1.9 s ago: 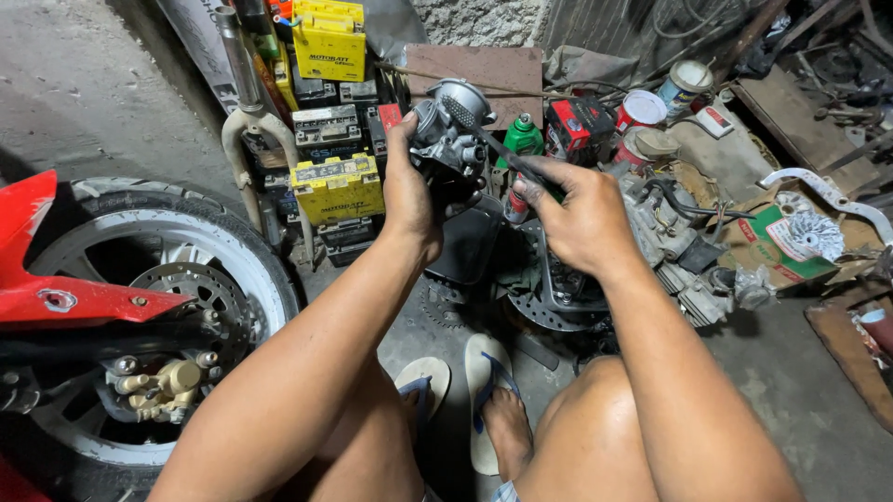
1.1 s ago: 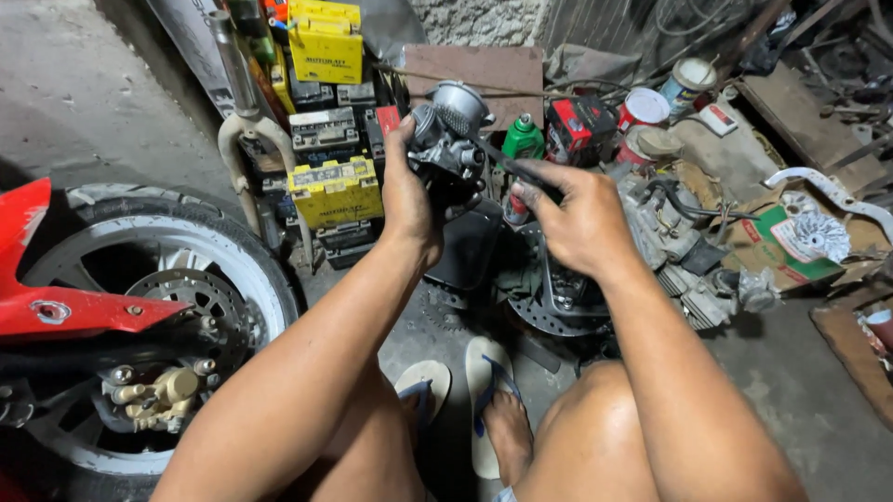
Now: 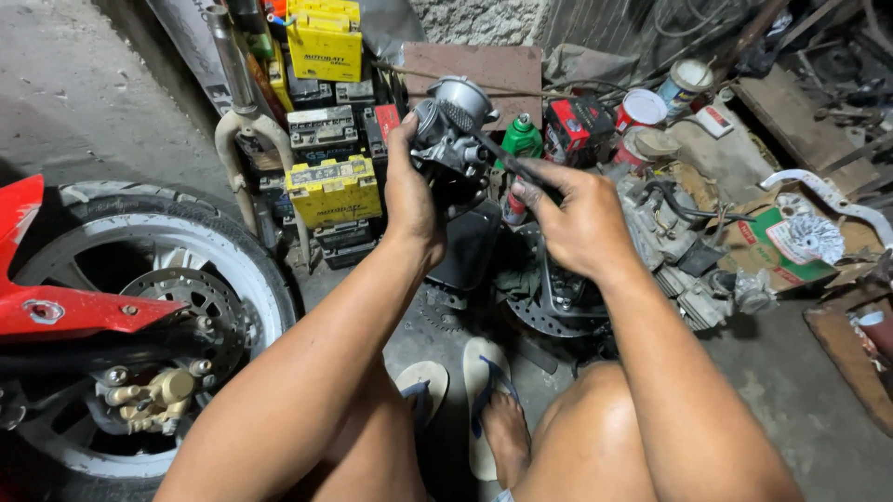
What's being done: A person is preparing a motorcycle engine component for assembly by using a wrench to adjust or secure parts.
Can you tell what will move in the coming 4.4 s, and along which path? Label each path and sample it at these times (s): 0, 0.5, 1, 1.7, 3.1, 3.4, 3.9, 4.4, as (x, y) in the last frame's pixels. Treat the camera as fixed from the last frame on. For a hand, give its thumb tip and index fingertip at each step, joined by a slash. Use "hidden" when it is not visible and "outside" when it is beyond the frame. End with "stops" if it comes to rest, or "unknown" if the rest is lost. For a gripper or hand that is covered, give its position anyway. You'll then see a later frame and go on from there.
left hand: (416, 105)/(430, 112) (426, 105)/(438, 112) (422, 107)/(433, 115) (423, 105)/(439, 128) stops

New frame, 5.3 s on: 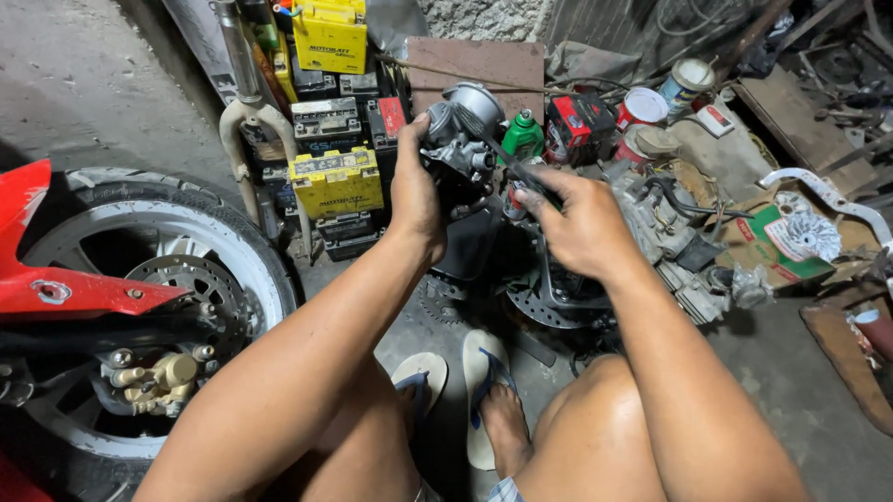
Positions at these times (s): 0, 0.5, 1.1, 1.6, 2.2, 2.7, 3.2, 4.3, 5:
silver metal carburetor: (459, 141) (456, 138) (457, 135) (458, 134) (457, 135) (448, 131) (415, 126) (417, 111) (415, 125)
dark-handled toothbrush: (511, 162) (505, 159) (514, 151) (526, 142) (542, 153) (555, 153) (505, 226) (570, 153) (503, 152)
left hand: (425, 105)/(441, 123) (424, 103)/(439, 120) (419, 101)/(427, 105) (418, 108)/(426, 118) (417, 106)/(431, 112) (408, 92)/(438, 114) (359, 90)/(406, 106) (362, 102)/(400, 91) (379, 115)/(380, 134)
right hand: (527, 198)/(517, 179) (522, 194)/(516, 176) (534, 187)/(529, 166) (541, 180)/(533, 160) (552, 184)/(548, 168) (566, 186)/(564, 166) (518, 239)/(517, 221) (585, 173)/(603, 175) (528, 169)/(543, 159)

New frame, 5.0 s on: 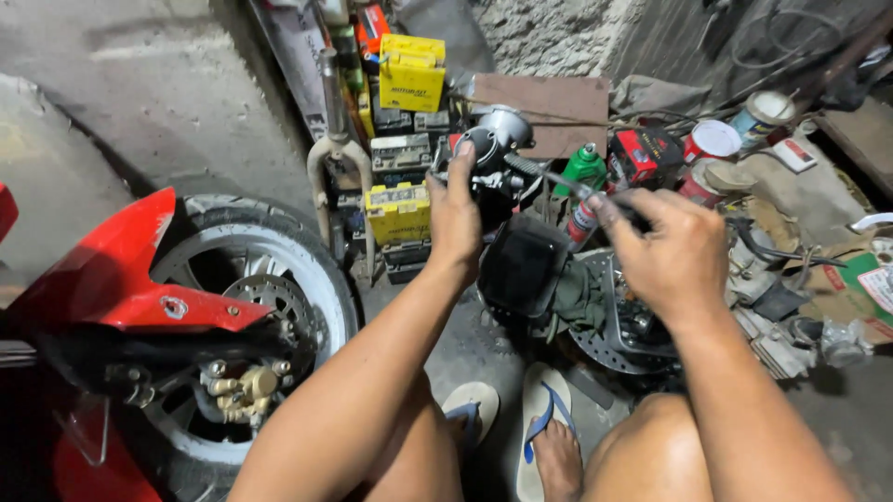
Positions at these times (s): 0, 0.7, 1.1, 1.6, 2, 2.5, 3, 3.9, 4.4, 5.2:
silver metal carburetor: (493, 162) (532, 176) (565, 181) (543, 182) (495, 179) (459, 175) (509, 180) (602, 194) (562, 186) (521, 178)
dark-handled toothbrush: (579, 190) (634, 199) (660, 202) (649, 203) (589, 192) (561, 189) (586, 207) (677, 225) (662, 212) (608, 212)
left hand: (464, 154)/(456, 168) (502, 142)/(506, 155) (537, 143)/(545, 160) (501, 155)/(537, 161) (445, 151)/(493, 158) (405, 151)/(452, 154) (463, 152)/(511, 160) (571, 144)/(582, 169) (528, 142)/(541, 163) (490, 149)/(504, 166)
right hand: (605, 207)/(619, 197) (662, 222)/(673, 218) (680, 216)/(681, 229) (680, 221)/(692, 208) (618, 213)/(627, 203) (587, 206)/(596, 197) (609, 222)/(620, 210) (700, 244)/(713, 241) (686, 232)/(700, 228) (623, 228)/(638, 226)

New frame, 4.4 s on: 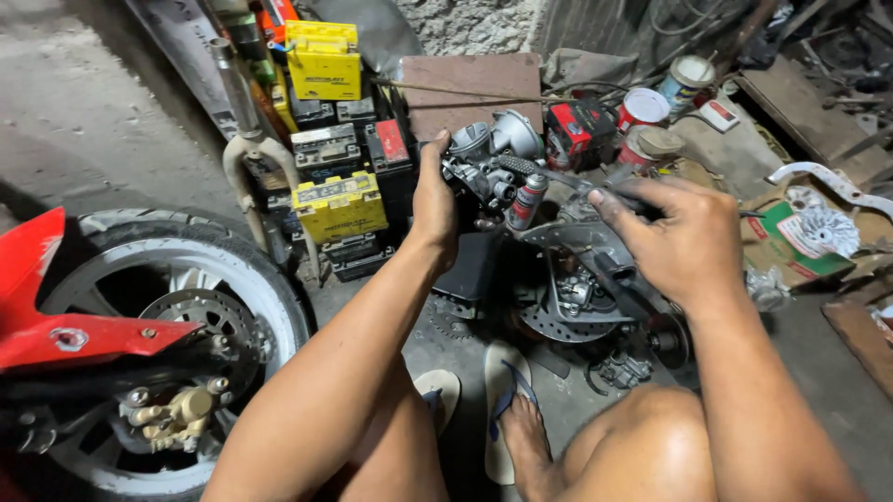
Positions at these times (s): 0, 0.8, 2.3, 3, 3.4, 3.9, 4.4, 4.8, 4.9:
silver metal carburetor: (486, 167) (442, 163) (426, 159) (438, 149) (444, 157) stops
dark-handled toothbrush: (579, 185) (525, 191) (530, 168) (539, 150) (534, 156) (532, 181) (527, 167) (510, 182) (528, 171)
left hand: (442, 125)/(464, 146) (401, 135)/(426, 152) (365, 130)/(392, 132) (440, 153)/(417, 154) (483, 180)/(415, 130) (480, 196)/(418, 123) (474, 195)/(421, 119) (478, 194)/(418, 120) (481, 196)/(422, 122)
right hand: (603, 203)/(616, 198) (541, 206)/(557, 202) (550, 182)/(561, 182) (563, 172)/(576, 176) (555, 174)/(565, 178) (552, 197)/(563, 193) (550, 198)/(557, 188) (538, 200)/(543, 197) (544, 194)/(549, 187)

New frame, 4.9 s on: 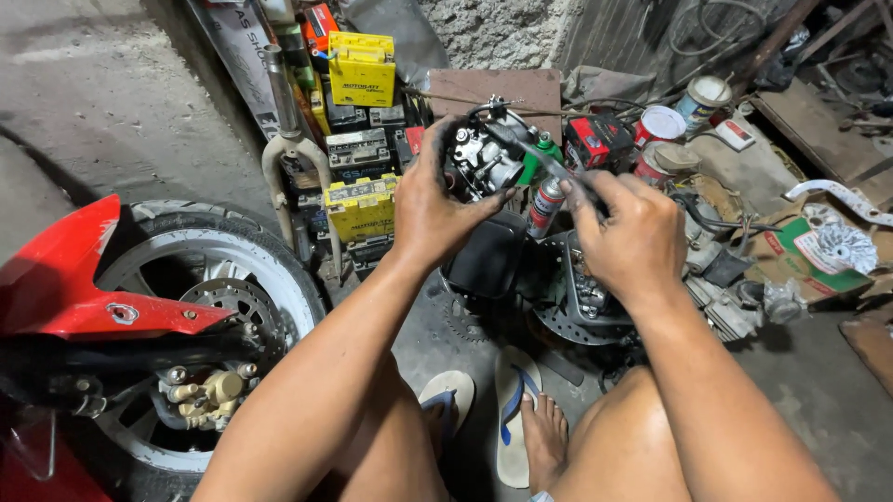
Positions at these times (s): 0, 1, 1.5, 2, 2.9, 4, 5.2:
silver metal carburetor: (484, 153) (487, 165) (496, 180) (492, 177) (458, 164) (484, 174) (477, 170)
dark-handled toothbrush: (558, 170) (567, 170) (559, 186) (549, 189) (544, 249) (564, 180) (556, 181)
left hand: (512, 194)/(459, 122) (495, 217)/(466, 134) (485, 236)/(478, 143) (488, 233)/(472, 144) (483, 203)/(439, 129) (495, 220)/(468, 141) (492, 208)/(456, 142)
right hand: (573, 193)/(577, 187) (585, 188)/(597, 184) (584, 203)/(593, 193) (579, 206)/(588, 195) (570, 256)/(569, 243) (595, 210)/(590, 192) (589, 211)/(583, 202)

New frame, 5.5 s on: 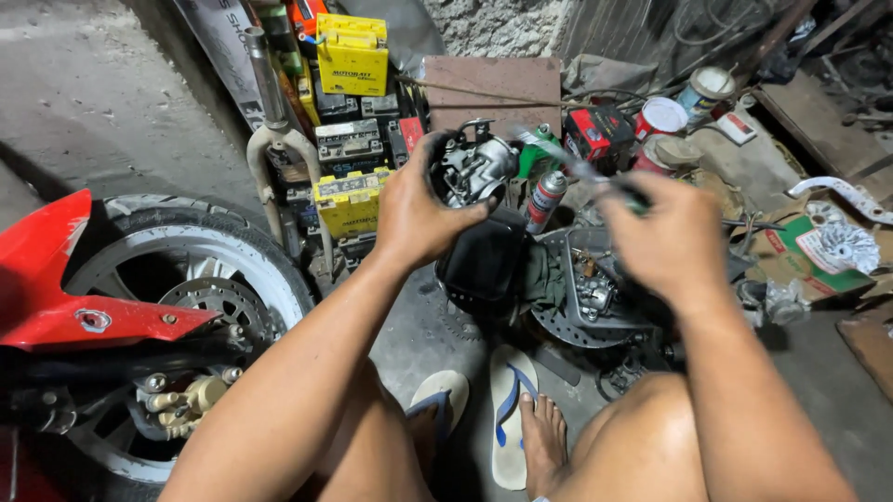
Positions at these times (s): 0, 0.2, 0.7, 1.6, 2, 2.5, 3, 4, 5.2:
dark-handled toothbrush: (586, 170) (607, 198) (540, 241) (551, 179) (551, 171) (551, 174) (551, 176) (526, 173) (523, 190)
left hand: (485, 208)/(448, 140) (481, 207)/(444, 132) (495, 209)/(462, 124) (495, 214)/(454, 140) (495, 208)/(452, 129) (487, 198)/(441, 127) (486, 193)/(432, 125) (491, 193)/(440, 118) (490, 203)/(447, 125)
right hand: (610, 201)/(610, 192) (620, 217)/(630, 209) (554, 261)/(559, 256) (580, 204)/(579, 194) (584, 202)/(583, 190) (582, 206)/(583, 195) (585, 208)/(582, 198) (549, 204)/(554, 207) (552, 225)/(548, 217)

